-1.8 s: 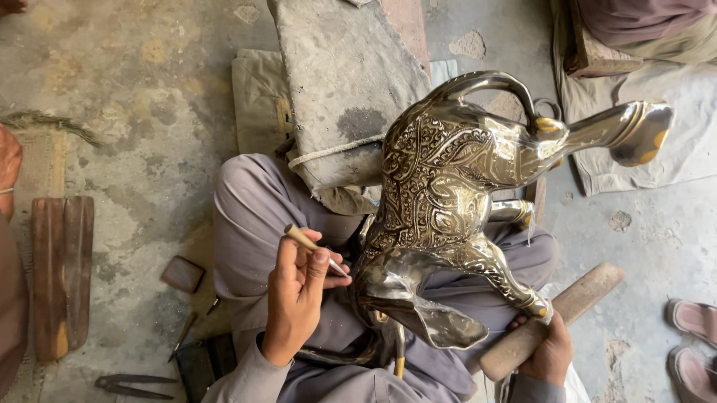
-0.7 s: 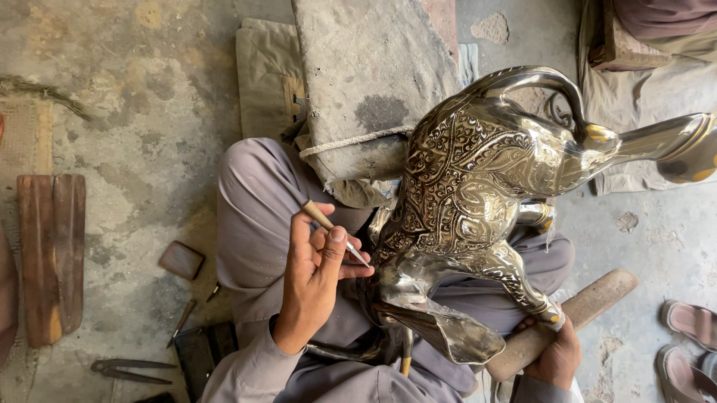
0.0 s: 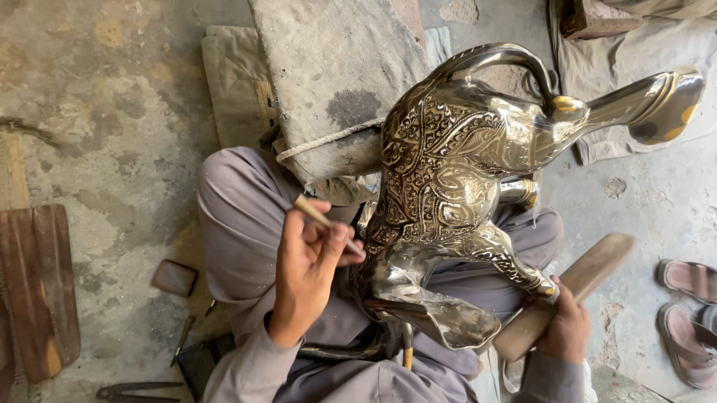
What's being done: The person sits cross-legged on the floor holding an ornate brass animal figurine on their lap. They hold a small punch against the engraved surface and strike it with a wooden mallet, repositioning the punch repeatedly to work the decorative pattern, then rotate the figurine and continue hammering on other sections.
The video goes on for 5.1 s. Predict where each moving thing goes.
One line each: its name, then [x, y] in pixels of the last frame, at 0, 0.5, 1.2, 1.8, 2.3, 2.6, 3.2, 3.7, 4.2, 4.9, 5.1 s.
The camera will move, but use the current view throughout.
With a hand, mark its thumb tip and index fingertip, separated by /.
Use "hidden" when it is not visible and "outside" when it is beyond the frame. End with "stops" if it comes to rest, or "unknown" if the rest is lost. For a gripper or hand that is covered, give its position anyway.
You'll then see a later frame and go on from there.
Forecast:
engraved brass elephant figurine: [443, 190] [421, 194] [395, 196] [394, 187] [389, 184] [387, 182] [383, 182] [384, 180] [389, 184] [406, 185] [404, 184]
small engraving punch: [326, 223] [346, 139] [349, 138] [344, 133] [342, 137] [334, 138] [336, 138] [340, 143] [340, 141] [350, 149] [353, 149]
flat wooden mallet stick: [563, 297] [675, 108] [389, 72] [386, 54] [383, 69] [345, 49] [337, 61] [371, 83] [343, 68] [412, 93] [420, 100]
left hand: [341, 230]/[330, 208] [364, 150]/[349, 123] [369, 155]/[360, 127] [363, 144]/[352, 125] [361, 146]/[348, 137] [355, 144]/[345, 137] [356, 147]/[344, 139] [357, 150]/[346, 143] [364, 149]/[350, 143] [368, 153]/[357, 146] [371, 156]/[357, 149]
right hand: [559, 277]/[548, 277] [607, 241]/[669, 201] [439, 50]/[410, 9] [444, 51]/[441, 23] [418, 37]/[417, 20] [417, 43]/[422, 29] [417, 48]/[415, 27] [404, 54]/[405, 28] [427, 63]/[419, 33] [417, 56]/[435, 28] [442, 73]/[462, 50]

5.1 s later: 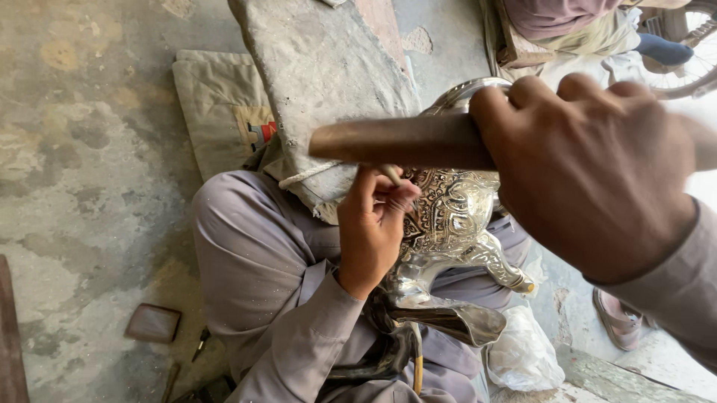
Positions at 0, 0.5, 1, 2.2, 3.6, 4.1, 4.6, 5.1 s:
engraved brass elephant figurine: [448, 209] [447, 213] [446, 212] [448, 218] [522, 220] [517, 234] [491, 244] [504, 240]
small engraving punch: [397, 180] [398, 182] [396, 183] [402, 200] [495, 202] hidden hidden hidden
flat wooden mallet stick: [476, 142] [455, 128] [431, 120] [488, 164] [669, 194] [649, 201] [660, 206] [621, 200]
left hand: [415, 186]/[400, 180] [416, 191]/[402, 177] [416, 191]/[402, 180] [424, 202]/[415, 191] [517, 214]/[498, 199] [505, 225]/[487, 211] [481, 221]/[469, 217] [491, 229]/[480, 217]
right hand: [497, 121]/[514, 105] [502, 123]/[503, 100] [520, 134]/[526, 116] [527, 158]/[529, 136] [701, 222]/outside [681, 199]/[711, 181] [702, 191]/outside [658, 211]/[683, 186]

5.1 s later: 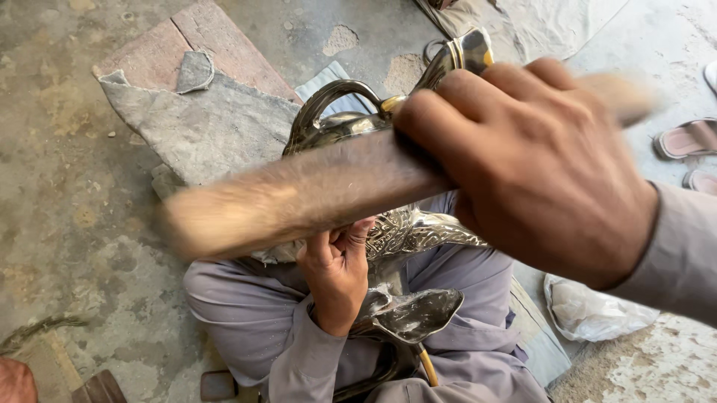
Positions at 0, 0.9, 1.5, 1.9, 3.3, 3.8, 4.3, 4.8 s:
engraved brass elephant figurine: [387, 226] [389, 215] [390, 218] [389, 216] [398, 222] [364, 181] [364, 181] [360, 185]
small engraving punch: hidden [355, 212] [361, 211] [363, 214] [379, 217] hidden hidden hidden
flat wooden mallet stick: [387, 170] [445, 146] [448, 155] [440, 145] [479, 165] [504, 194] [499, 202] [505, 210]
left hand: [366, 223]/[351, 216] [378, 218]/[363, 209] [382, 218]/[369, 205] [384, 220]/[371, 208] [392, 223]/[384, 202] [387, 229]/[378, 212] [374, 238]/[366, 224] [370, 244]/[357, 222]
right hand: [437, 159]/[438, 126] [483, 137]/[479, 121] [494, 138]/[476, 119] [499, 142]/[492, 117] [536, 161]/[534, 147] [531, 179]/[525, 158] [515, 185]/[519, 166] [511, 201]/[509, 172]

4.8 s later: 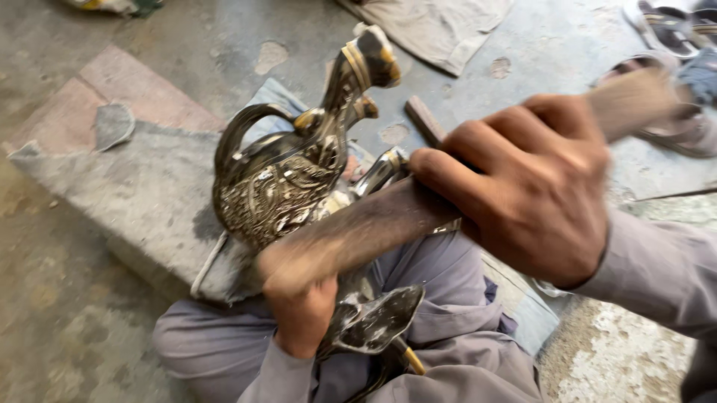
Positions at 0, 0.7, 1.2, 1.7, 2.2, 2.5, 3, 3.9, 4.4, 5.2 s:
engraved brass elephant figurine: [308, 199] [330, 211] [300, 183] [304, 187] [304, 194] [304, 191] [299, 194] [294, 194] [293, 199] [292, 203]
small engraving punch: hidden [276, 225] [403, 193] [416, 211] [423, 215] [420, 212] [410, 208] [408, 215] [408, 221] [406, 231]
flat wooden mallet stick: [431, 199] [469, 159] [508, 182] [497, 190] [450, 204] [464, 193] [486, 188] [508, 179] [504, 179] [487, 185]
left hand: [333, 256]/[314, 237] [305, 230]/[291, 225] [397, 217]/[403, 186] [401, 218]/[414, 208] [404, 209]/[414, 208] [400, 211]/[416, 206] [398, 221]/[409, 201] [394, 221]/[409, 212] [391, 229]/[409, 212] [384, 241]/[400, 223]
right hand: [436, 188]/[424, 161] [505, 183]/[534, 156] [452, 242]/[459, 230] [441, 251]/[454, 238] [428, 256]/[442, 245] [425, 254]/[442, 241] [434, 253]/[451, 240] [436, 245]/[452, 236] [430, 241]/[446, 228] [428, 243]/[445, 229]

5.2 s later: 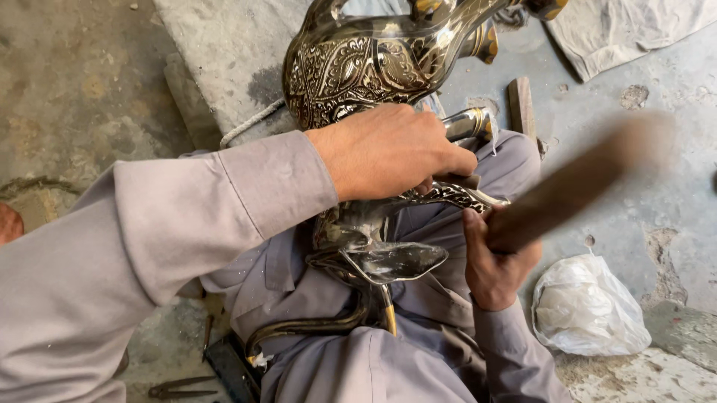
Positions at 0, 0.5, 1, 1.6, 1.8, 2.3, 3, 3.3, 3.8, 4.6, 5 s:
engraved brass elephant figurine: [361, 94] [354, 95] [359, 235] [379, 222] [370, 150] [337, 148] [345, 86] [345, 95] [345, 113] [354, 119] [351, 149]
small engraving punch: [463, 180] [455, 190] [443, 197] [431, 152] [282, 110] [292, 139] hidden hidden hidden [312, 188] [253, 148]
flat wooden mallet stick: [571, 185] [594, 227] [516, 167] [577, 174] [570, 110] [349, 68] [249, 149] [274, 138] [286, 140] [222, 202] [403, 64]
left hand: [434, 179]/[461, 170] [430, 177]/[445, 178] [429, 184]/[443, 190] [387, 141]/[426, 132] [305, 127]/[293, 117] [314, 147]/[305, 136] [342, 168]/[337, 151] [342, 170]/[333, 153] [345, 176]/[337, 158] [347, 177]/[345, 158] [271, 153]/[256, 137]
right hand: [468, 214]/[494, 210] [469, 214]/[498, 209] [462, 220]/[482, 217] [469, 219]/[490, 215] [479, 200]/[521, 174] [461, 100]/[432, 12] [326, 85]/[300, 59] [327, 108]/[310, 76] [308, 103]/[291, 80] [313, 121]/[281, 84] [523, 108]/[529, 12]

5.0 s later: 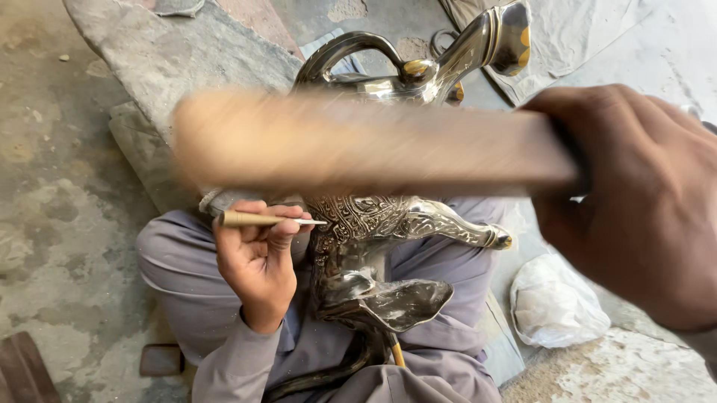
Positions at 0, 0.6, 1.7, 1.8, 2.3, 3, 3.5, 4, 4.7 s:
engraved brass elephant figurine: [364, 210] [404, 170] [407, 177] [408, 177] [403, 175] [404, 168] stops
small engraving punch: [267, 221] [369, 129] [372, 141] [372, 137] [380, 114] [378, 111] [392, 110] [396, 104] [397, 106]
flat wooden mallet stick: [426, 146] [544, 55] [478, 77] [424, 75] [438, 36] [486, 54] [484, 63] [473, 48] [463, 17]
left hand: [287, 223]/[268, 209] [400, 133]/[371, 110] [395, 138]/[373, 144] [395, 139]/[374, 138] [406, 127]/[384, 119] [405, 124]/[381, 114] [408, 124]/[385, 106] [413, 127]/[391, 104] [414, 129]/[392, 101]
right hand: [534, 180]/[538, 113] [549, 140]/[596, 66] [517, 56]/[514, 38] [536, 54]/[523, 26] [518, 53]/[516, 18] [525, 51]/[520, 9] [524, 61]/[506, 32] [525, 58]/[517, 27] [529, 64]/[512, 35]

